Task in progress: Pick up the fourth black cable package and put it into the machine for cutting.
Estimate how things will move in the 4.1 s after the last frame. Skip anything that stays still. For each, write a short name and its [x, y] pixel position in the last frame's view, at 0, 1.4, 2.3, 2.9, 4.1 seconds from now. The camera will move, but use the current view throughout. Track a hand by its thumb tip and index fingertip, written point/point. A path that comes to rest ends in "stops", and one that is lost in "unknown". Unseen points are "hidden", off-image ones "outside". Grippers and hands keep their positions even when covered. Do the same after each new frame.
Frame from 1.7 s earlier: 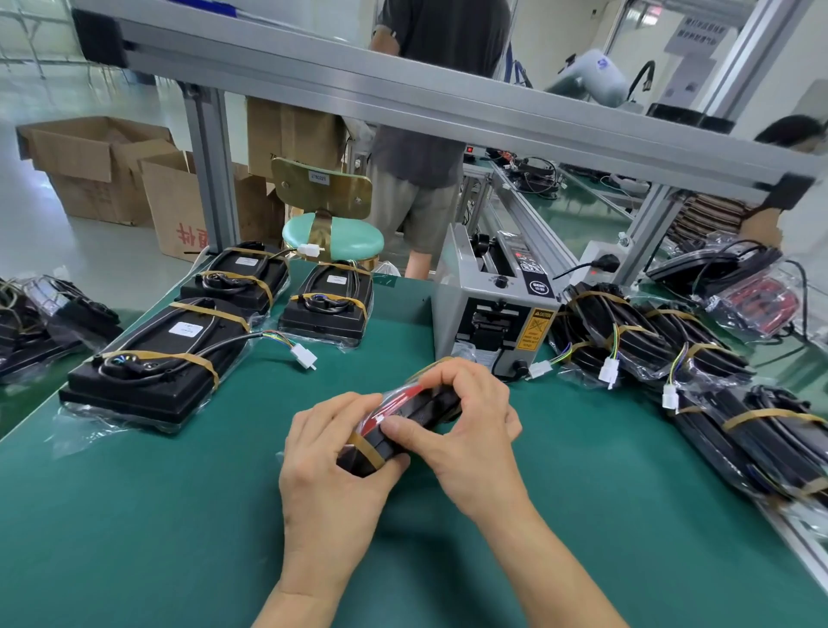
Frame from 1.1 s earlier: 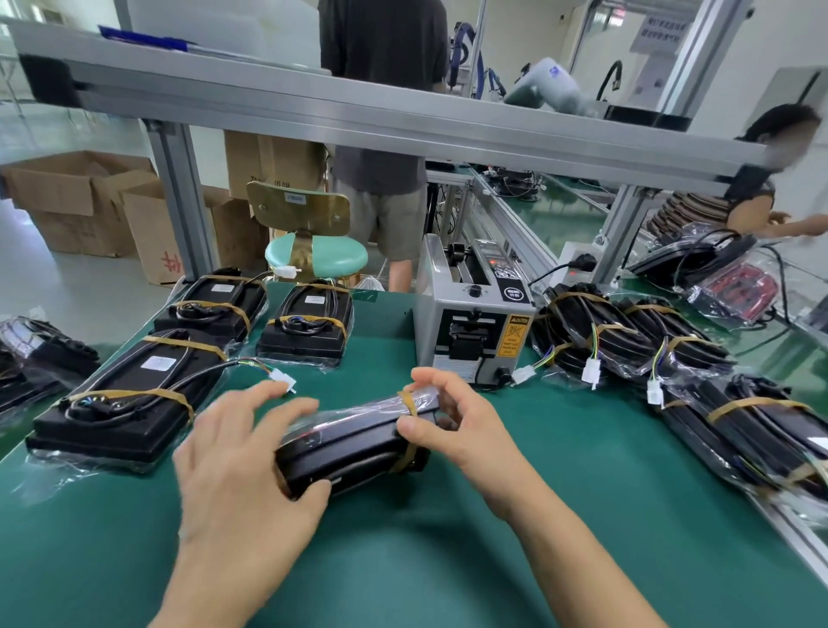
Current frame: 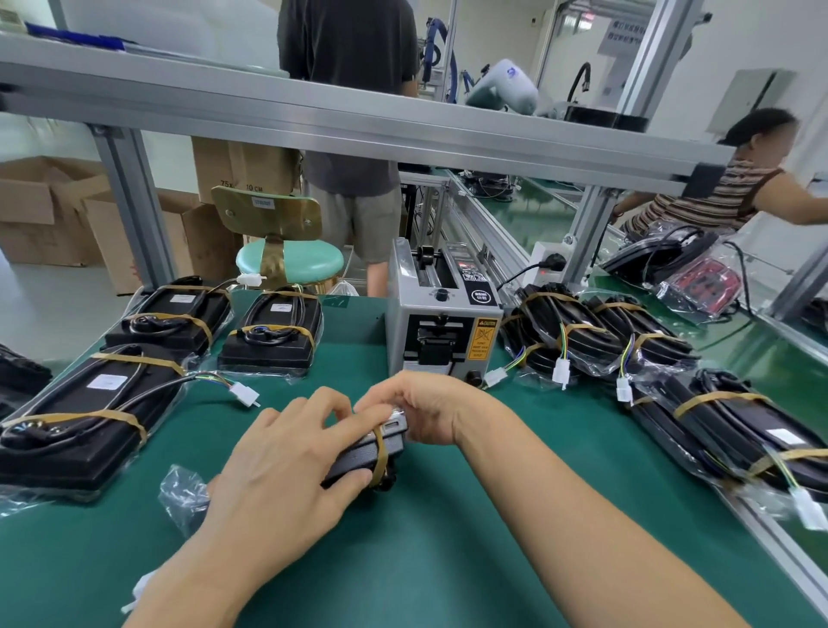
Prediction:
left hand: [367, 481]/[384, 415] [386, 499]/[381, 430] [386, 498]/[379, 425] [379, 476]/[369, 411] [381, 459]/[372, 407]
right hand: [354, 412]/[352, 414] [463, 340]/[477, 350] [441, 344]/[451, 352] [393, 410]/[385, 424] [389, 409]/[388, 428]

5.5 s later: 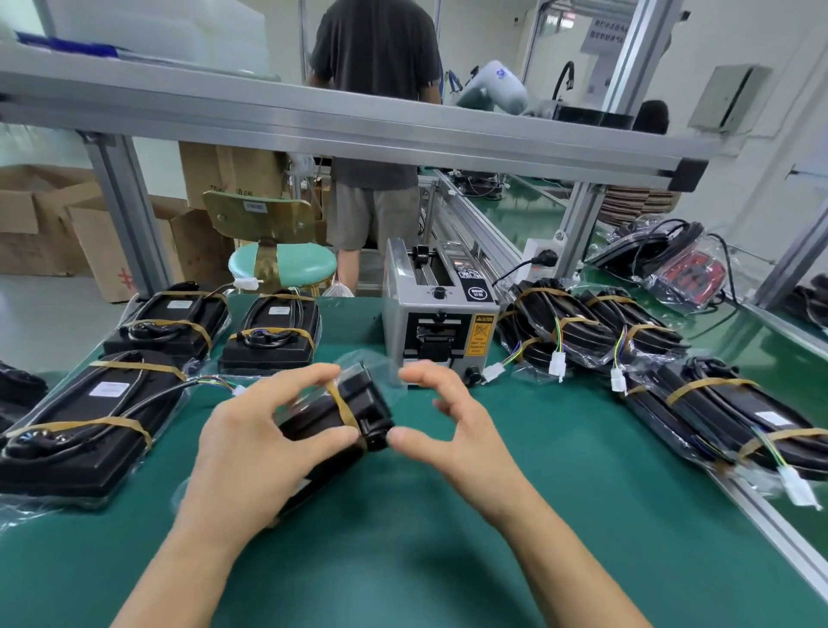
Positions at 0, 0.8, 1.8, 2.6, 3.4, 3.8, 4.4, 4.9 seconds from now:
bagged black lamp with cable and rubber bands: [321, 434] [305, 413] [335, 427] [334, 405] stops
left hand: [361, 437]/[349, 370] [340, 479]/[313, 362] [353, 475]/[352, 391] [361, 444]/[346, 378] stops
right hand: [384, 437]/[392, 382] [346, 420]/[327, 365] [441, 328]/[447, 333] [367, 380]/[364, 393] [360, 385]/[358, 394] [357, 384]/[356, 393] stops

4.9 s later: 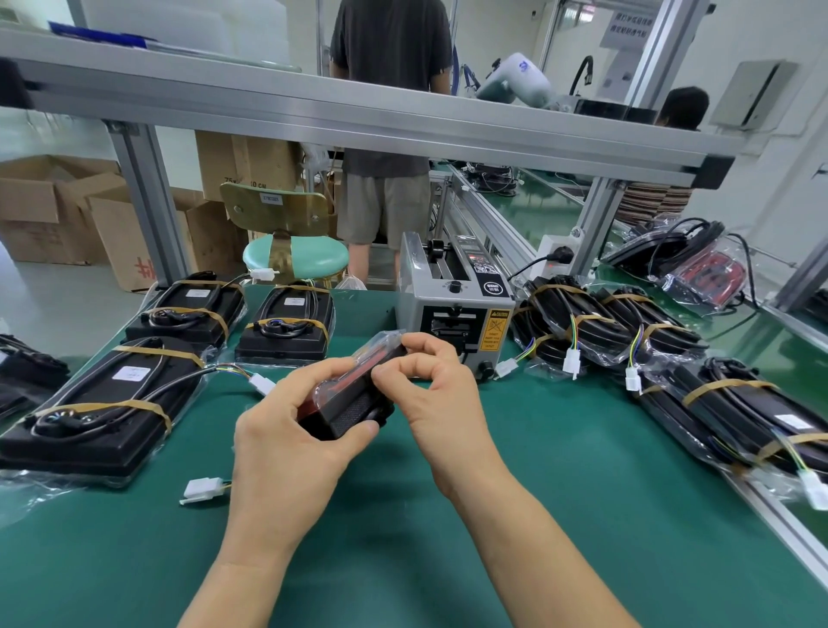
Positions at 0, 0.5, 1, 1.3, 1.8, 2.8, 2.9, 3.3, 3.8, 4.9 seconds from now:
bagged black lamp with cable and rubber bands: [349, 395] [343, 394] [319, 395] [361, 399] [363, 435] [370, 427] [359, 419] [360, 422] [356, 423] [357, 436]
left hand: [374, 432]/[360, 366] [367, 428]/[351, 365] [328, 444]/[303, 363] [292, 441]/[297, 373] [346, 478]/[332, 396] [369, 477]/[327, 409] [361, 472]/[311, 409] [359, 484]/[316, 418] [358, 478]/[323, 411] [372, 475]/[339, 423]
right hand: [372, 374]/[370, 388] [350, 385]/[380, 341] [390, 392]/[404, 333] [388, 438]/[389, 364] [390, 455]/[380, 395] [428, 409]/[399, 350] [459, 365]/[449, 335] [462, 323]/[463, 329] [430, 321]/[432, 331] [342, 439]/[336, 453]

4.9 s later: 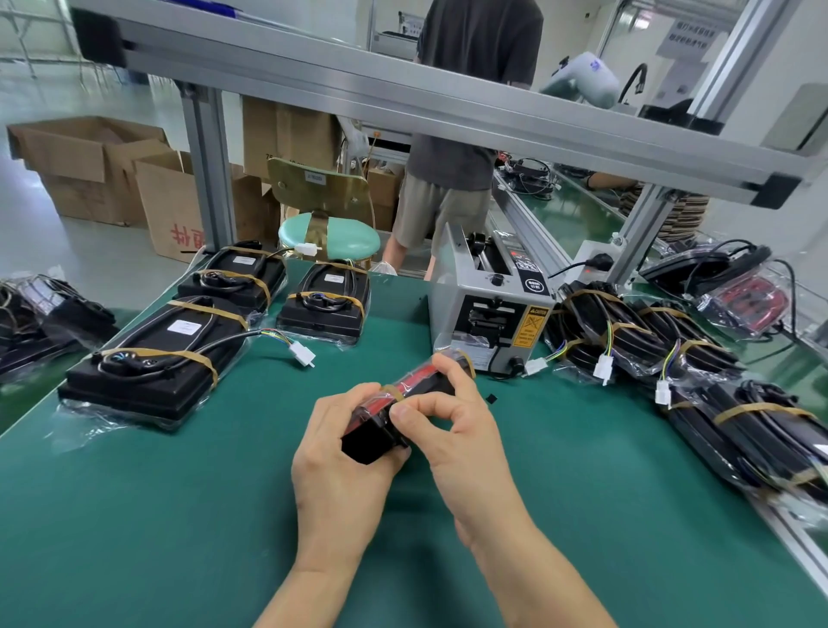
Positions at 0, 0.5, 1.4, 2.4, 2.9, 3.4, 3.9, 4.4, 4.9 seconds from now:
bagged black lamp with cable and rubber bands: [401, 408] [402, 407] [393, 418] [415, 426] [410, 414] [404, 418] [404, 421] stops
left hand: [407, 448]/[388, 392] [403, 447]/[386, 390] [355, 474]/[350, 380] [422, 351]/[415, 365] [431, 438]/[429, 392] [430, 445]/[449, 396] [432, 436]/[442, 391] [432, 435]/[443, 390] [429, 444]/[441, 402]
right hand: [388, 408]/[384, 420] [396, 406]/[415, 389] [446, 388]/[443, 365] [500, 314]/[503, 320] [498, 310]/[503, 316] [466, 389]/[455, 393] [456, 392]/[446, 395] [449, 392]/[443, 401] [451, 394]/[445, 411]

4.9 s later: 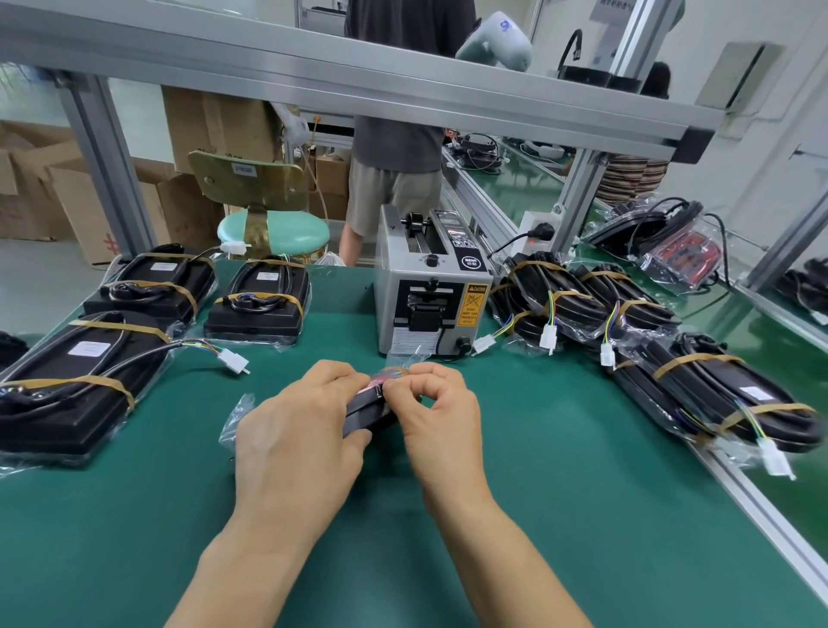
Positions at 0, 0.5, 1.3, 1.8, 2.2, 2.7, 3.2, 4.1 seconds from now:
bagged black lamp with cable and rubber bands: [334, 427] [335, 428] [338, 416] [342, 417] [343, 421] [338, 420] [333, 420] [336, 399]
left hand: [364, 441]/[372, 396] [366, 435]/[374, 391] [353, 461]/[381, 407] [362, 466]/[379, 411] [354, 365]/[366, 358] [354, 334]/[340, 342] [352, 335]/[342, 346] [335, 435]/[363, 352]
right hand: [385, 387]/[378, 405] [383, 387]/[381, 401] [412, 377]/[400, 373] [414, 324]/[409, 329] [388, 413]/[381, 354] [382, 408]/[381, 370] [387, 368]/[380, 368] [387, 415]/[380, 360]

